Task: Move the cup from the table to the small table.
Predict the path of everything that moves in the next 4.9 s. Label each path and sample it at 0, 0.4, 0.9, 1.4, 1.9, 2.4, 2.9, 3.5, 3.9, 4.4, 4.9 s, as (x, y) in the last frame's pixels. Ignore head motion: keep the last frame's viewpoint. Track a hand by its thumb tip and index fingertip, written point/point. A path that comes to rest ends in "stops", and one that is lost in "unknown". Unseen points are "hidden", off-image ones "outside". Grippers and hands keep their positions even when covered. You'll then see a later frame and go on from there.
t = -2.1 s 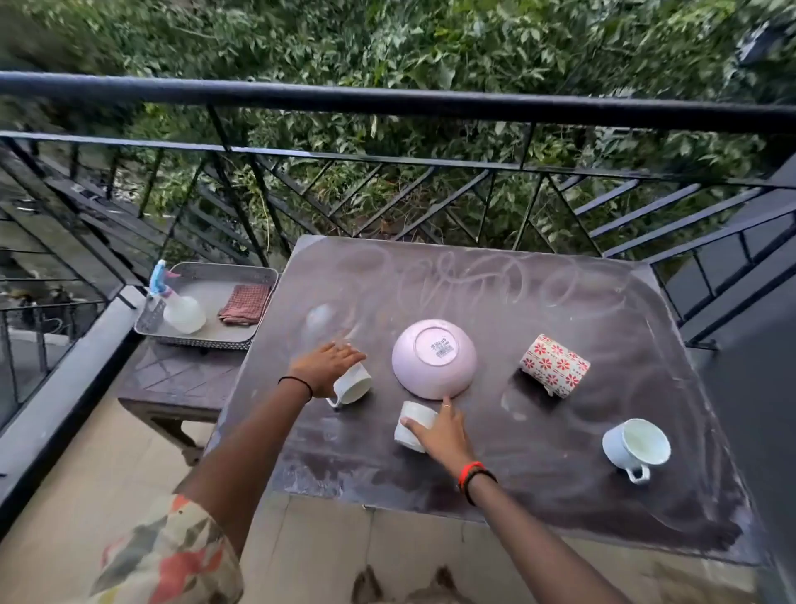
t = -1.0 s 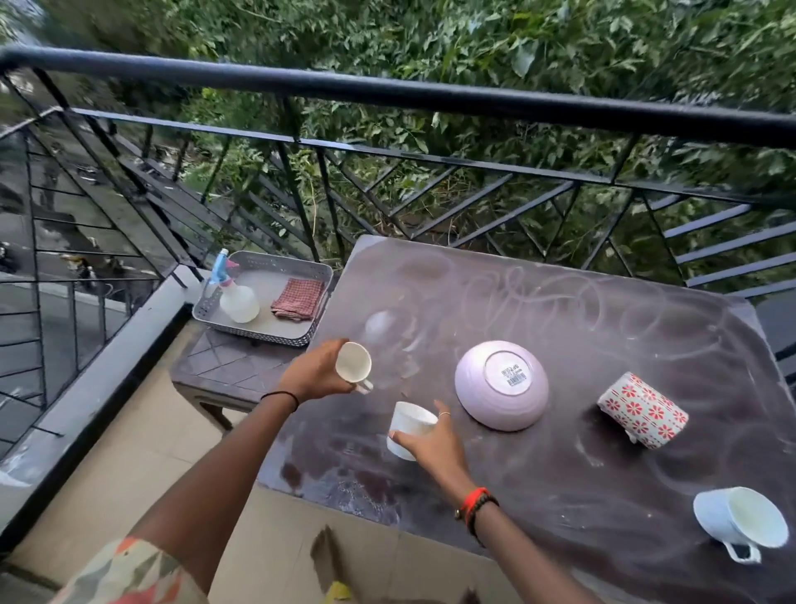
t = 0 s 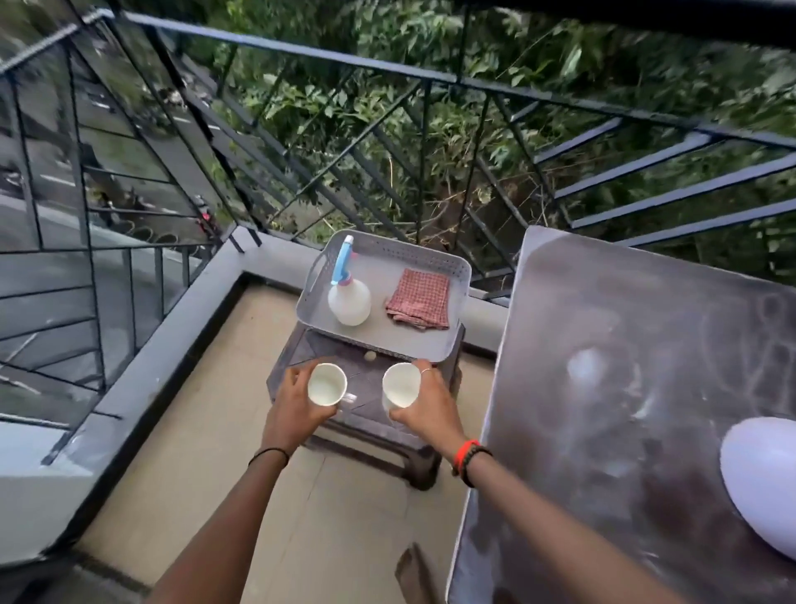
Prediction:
small white cup: (327, 386) (296, 377) (287, 370) (284, 370) stops
small white cup: (402, 386) (360, 400) (332, 373) (323, 360) stops
left hand: (338, 409)/(320, 365) (310, 396)/(292, 363) (285, 391)/(291, 349) (291, 392)/(283, 344) (293, 422)/(261, 375) (430, 405)/(421, 381) outside outside outside outside outside
right hand: (383, 408)/(406, 370) (362, 418)/(361, 372) (351, 379)/(323, 351) (348, 364)/(307, 334) (370, 391)/(358, 347) (505, 429)/(502, 400) outside outside outside outside outside

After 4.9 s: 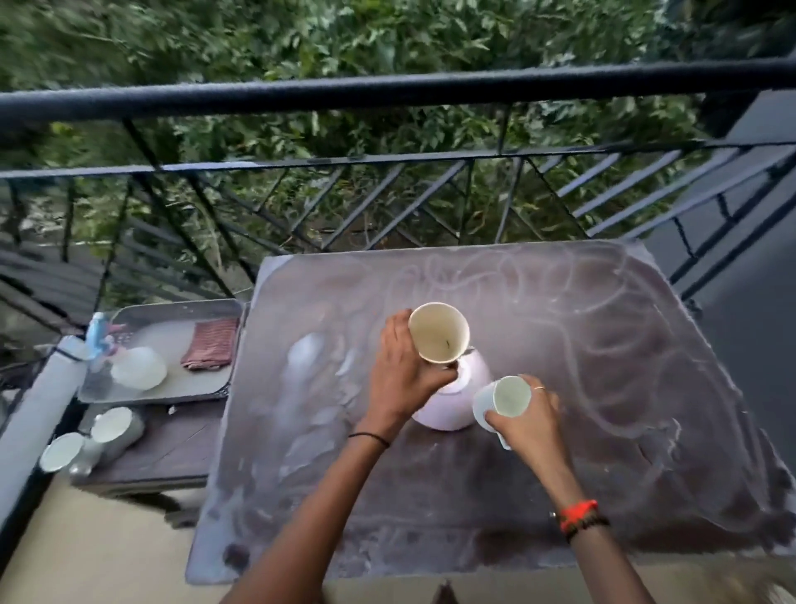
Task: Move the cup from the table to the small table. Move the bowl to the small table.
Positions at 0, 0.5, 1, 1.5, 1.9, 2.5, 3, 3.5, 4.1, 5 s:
red floral mug: (438, 335) (135, 394) (102, 469) (117, 465) (112, 466) (110, 467) (100, 468) stops
pale bluish-white cup: (502, 402) (235, 408) (127, 439) (141, 436) (137, 445) (133, 431) (140, 432) stops
pink bowl: (450, 396) (450, 396) (450, 396) (450, 396) (450, 396) (450, 396) (450, 396) (450, 396) (438, 382) (442, 388)
left hand: (455, 364)/(417, 319) (142, 416)/(66, 400) (108, 474)/(62, 467) (121, 474)/(91, 454) (119, 472)/(86, 452) (122, 479)/(81, 457) (107, 497)/(49, 479) (231, 399)/(217, 387) (408, 369)/(389, 376) (447, 386)/(399, 380)
right hand: (480, 416)/(507, 382) (227, 432)/(253, 379) (129, 462)/(147, 412) (137, 450)/(145, 416) (139, 457)/(132, 428) (134, 443)/(136, 403) (154, 433)/(157, 410) (304, 379)/(303, 366) (465, 355)/(479, 372) (486, 345)/(484, 368)

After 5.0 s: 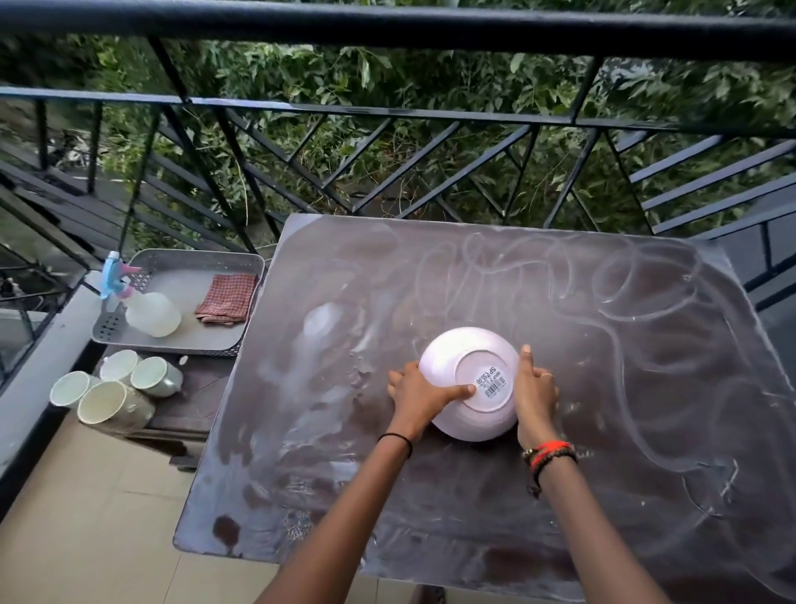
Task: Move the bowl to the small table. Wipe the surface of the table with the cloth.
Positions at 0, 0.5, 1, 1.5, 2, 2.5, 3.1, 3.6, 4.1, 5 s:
pink bowl: (471, 384) (420, 356) (251, 360) (205, 368) (218, 395) (234, 406) (232, 403) (211, 400) stops
left hand: (483, 387)/(426, 369) (405, 394)/(349, 351) (205, 389)/(139, 360) (135, 406)/(117, 374) (158, 429)/(153, 406) (178, 435)/(169, 413) (185, 433)/(170, 418) (141, 438)/(128, 429) (114, 361)/(98, 356) (136, 300)/(112, 270)
right hand: (531, 346)/(522, 370) (469, 320)/(454, 333) (271, 314)/(274, 324) (208, 356)/(202, 344) (228, 374)/(232, 361) (247, 381)/(261, 373) (248, 373)/(258, 366) (228, 361)/(234, 359) (204, 328)/(209, 326) (220, 285)/(233, 278)

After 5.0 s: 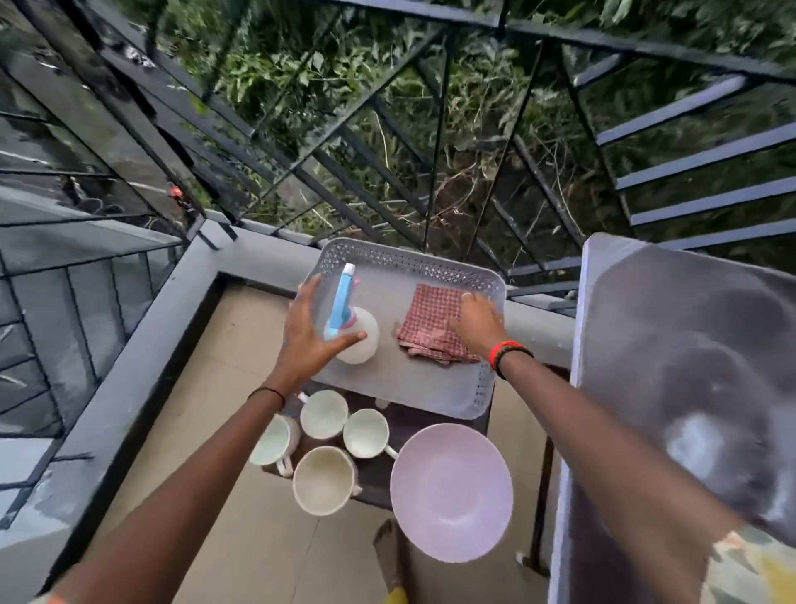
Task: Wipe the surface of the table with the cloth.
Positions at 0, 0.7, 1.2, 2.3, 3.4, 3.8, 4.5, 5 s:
spray bottle with blue trigger: (352, 329) (354, 328) (355, 329) (506, 433) outside outside (513, 599) (509, 493)
red checkered cloth: (438, 324) (435, 328) (439, 337) outside outside outside (710, 426) (736, 435)
left hand: (364, 335)/(322, 279) (367, 303)/(363, 276) (356, 305)/(358, 277) (626, 323)/(604, 360) outside (718, 603)/outside (610, 452)/(602, 516) (597, 360)/(588, 412)
right hand: (454, 318)/(465, 305) (429, 330)/(441, 298) (436, 331)/(443, 319) outside outside outside (652, 411)/(682, 386) (675, 433)/(708, 392)

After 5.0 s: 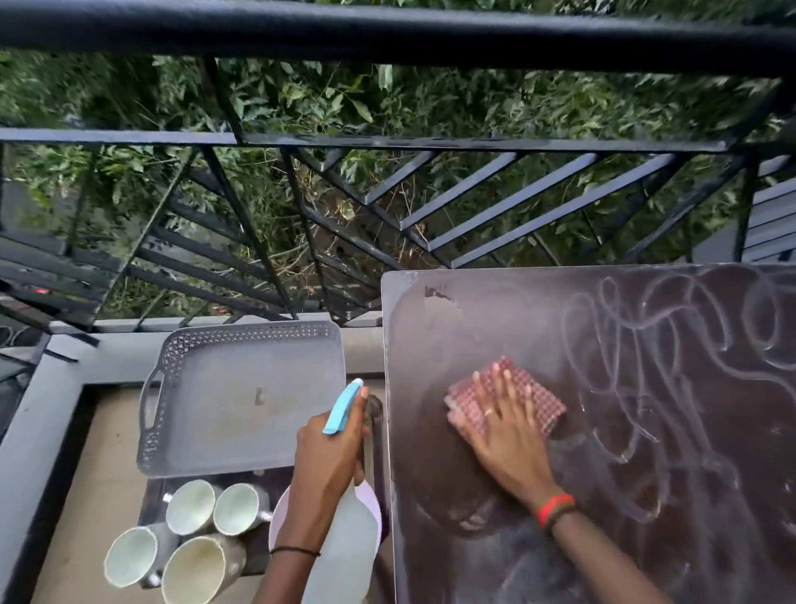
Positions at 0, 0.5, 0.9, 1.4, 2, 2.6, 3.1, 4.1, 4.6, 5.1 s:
spray bottle with blue trigger: (341, 517) (334, 491) (332, 480) (336, 452) (331, 466) (328, 497) (349, 543) outside outside outside
red checkered cloth: (504, 401) (444, 403) (478, 311) (467, 360) (400, 326) (456, 325) (490, 433) (508, 425) (520, 490) (535, 466)
left hand: (362, 389)/(369, 431) (360, 363)/(364, 414) (354, 350)/(362, 400) (354, 334)/(360, 378) (350, 346)/(356, 389) (348, 366)/(356, 411) (365, 394)/(381, 450) (432, 498)/(444, 554) (436, 536)/(452, 580) outside
right hand: (460, 416)/(482, 374) (410, 428)/(425, 380) (431, 311)/(456, 281) (426, 383)/(442, 339) (364, 346)/(376, 305) (415, 333)/(439, 298) (449, 459)/(462, 403) (464, 455)/(473, 395) (489, 532)/(483, 460) (498, 504)/(497, 434)

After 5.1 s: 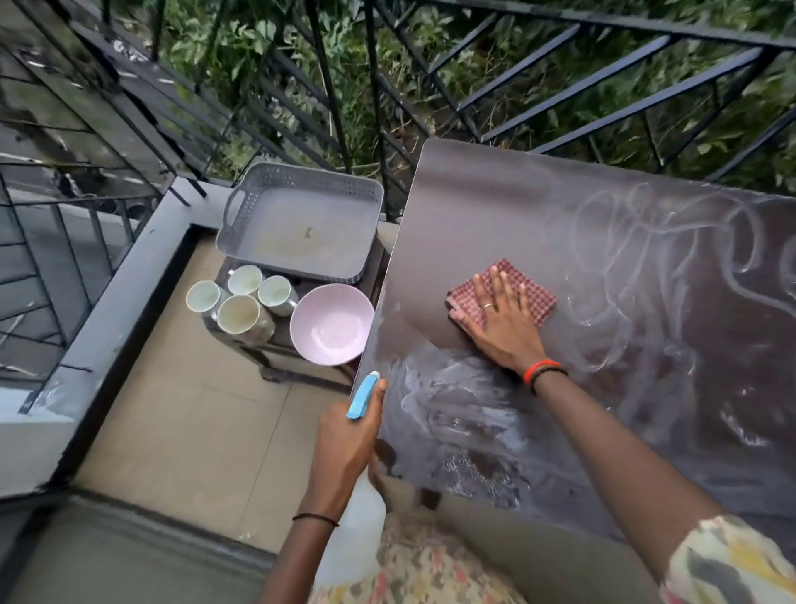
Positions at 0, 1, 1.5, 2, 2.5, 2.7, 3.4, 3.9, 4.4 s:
spray bottle with blue trigger: (352, 508) outside (324, 575) (305, 589) (296, 570) (292, 556) (286, 533) (310, 475) (328, 458)
red checkered cloth: (501, 300) (466, 319) (502, 446) (420, 420) (479, 348) (403, 351) (463, 317) (412, 395) (445, 289)
left hand: (384, 380)/(376, 426) (394, 459)/(383, 503) (359, 430)/(357, 480) (337, 439)/(337, 490) (318, 423)/(324, 473) (313, 414)/(319, 464) (296, 398)/(304, 439) (314, 361)/(322, 402) (331, 346)/(340, 385)
right hand: (460, 313)/(481, 276) (419, 344)/(440, 303) (458, 479)/(474, 422) (383, 460)/(400, 404) (438, 364)/(458, 322) (362, 381)/(378, 332) (417, 334)/(438, 292) (379, 434)/(385, 383) (402, 317)/(420, 277)

